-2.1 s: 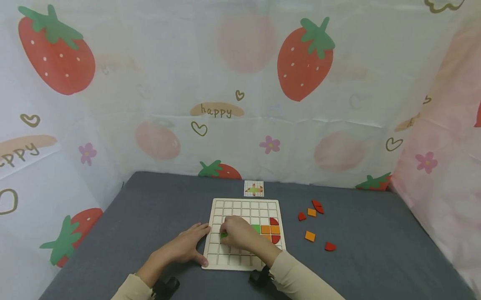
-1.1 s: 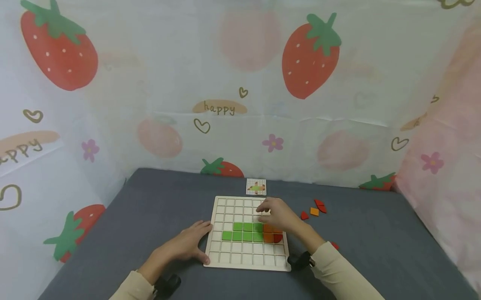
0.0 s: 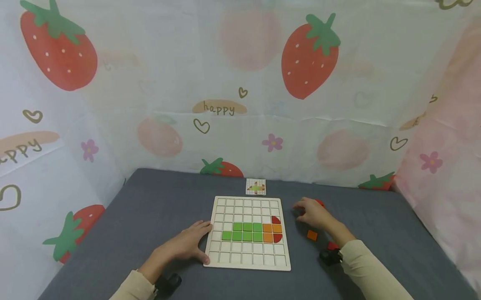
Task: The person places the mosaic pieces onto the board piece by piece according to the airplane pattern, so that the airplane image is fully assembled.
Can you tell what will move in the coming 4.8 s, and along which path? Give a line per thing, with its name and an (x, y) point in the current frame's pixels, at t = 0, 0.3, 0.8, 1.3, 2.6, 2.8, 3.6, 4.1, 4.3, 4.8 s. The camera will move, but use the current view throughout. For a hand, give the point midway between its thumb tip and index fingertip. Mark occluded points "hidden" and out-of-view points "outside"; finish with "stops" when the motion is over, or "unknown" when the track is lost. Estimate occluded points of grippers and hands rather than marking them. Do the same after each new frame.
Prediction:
red quarter-circle tile: (303, 215) (303, 215) (302, 215) (302, 215) (281, 209) (273, 210) (242, 216) (231, 221) (230, 222) (226, 224)
right hand: (288, 209) (292, 211) (294, 213) (293, 213) (272, 208) (265, 208) (236, 214) (227, 218) (226, 220) (224, 222)

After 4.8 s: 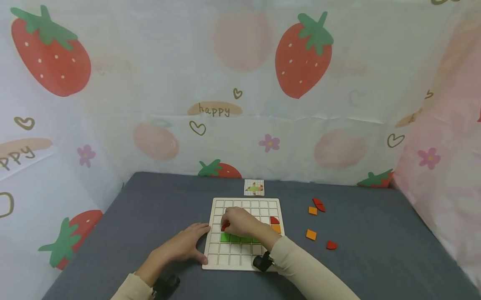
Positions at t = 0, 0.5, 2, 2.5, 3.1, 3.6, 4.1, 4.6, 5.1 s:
right hand: (222, 224) (222, 224) (263, 223) (284, 223) (309, 233) (317, 242) (315, 241) (314, 241) (316, 245)

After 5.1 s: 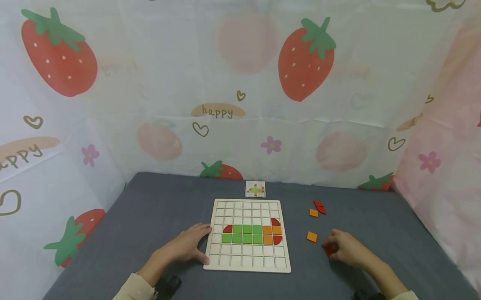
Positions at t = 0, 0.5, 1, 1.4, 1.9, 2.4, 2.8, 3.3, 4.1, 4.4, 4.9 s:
red quarter-circle tile: (329, 249) (328, 249) (328, 248) (321, 242) (301, 234) (281, 227) (265, 225) (250, 225) (230, 227) (222, 233) (216, 237)
right hand: (317, 247) (316, 246) (316, 245) (309, 239) (291, 231) (272, 226) (258, 223) (244, 223) (226, 226) (220, 229) (214, 232)

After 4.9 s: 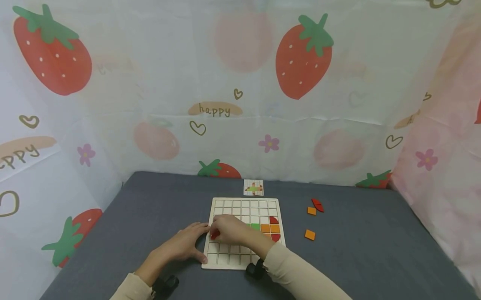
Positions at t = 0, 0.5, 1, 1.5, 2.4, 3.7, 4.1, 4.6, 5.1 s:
right hand: (212, 231) (212, 232) (213, 232) (215, 226) (246, 217) (292, 223) (296, 227) stops

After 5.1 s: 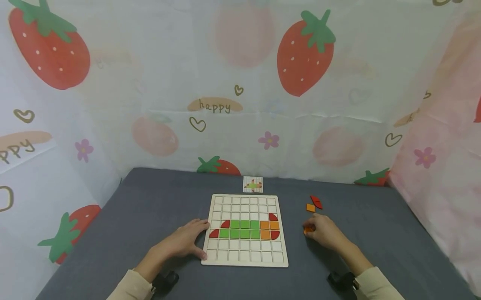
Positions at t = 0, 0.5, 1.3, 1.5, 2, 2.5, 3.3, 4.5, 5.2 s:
orange square tile: (309, 229) (307, 229) (287, 218) (283, 215) (269, 211) (256, 210) (244, 214) stops
right hand: (297, 226) (296, 224) (277, 214) (272, 212) (260, 208) (248, 208) (238, 212) (243, 207) (266, 196)

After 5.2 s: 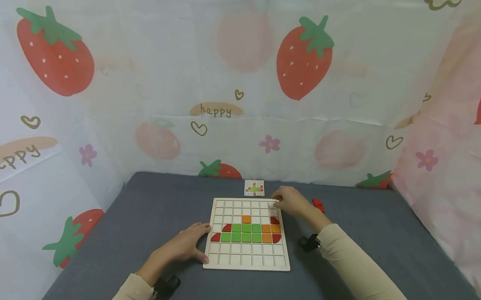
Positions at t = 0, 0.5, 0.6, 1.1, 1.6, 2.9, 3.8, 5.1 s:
red quarter-circle tile: (316, 203) hidden hidden hidden (316, 201) (315, 201) (314, 200) (284, 191)
right hand: (267, 199) (283, 194) (286, 193) (300, 192) (307, 202) (305, 199) (304, 197) (275, 191)

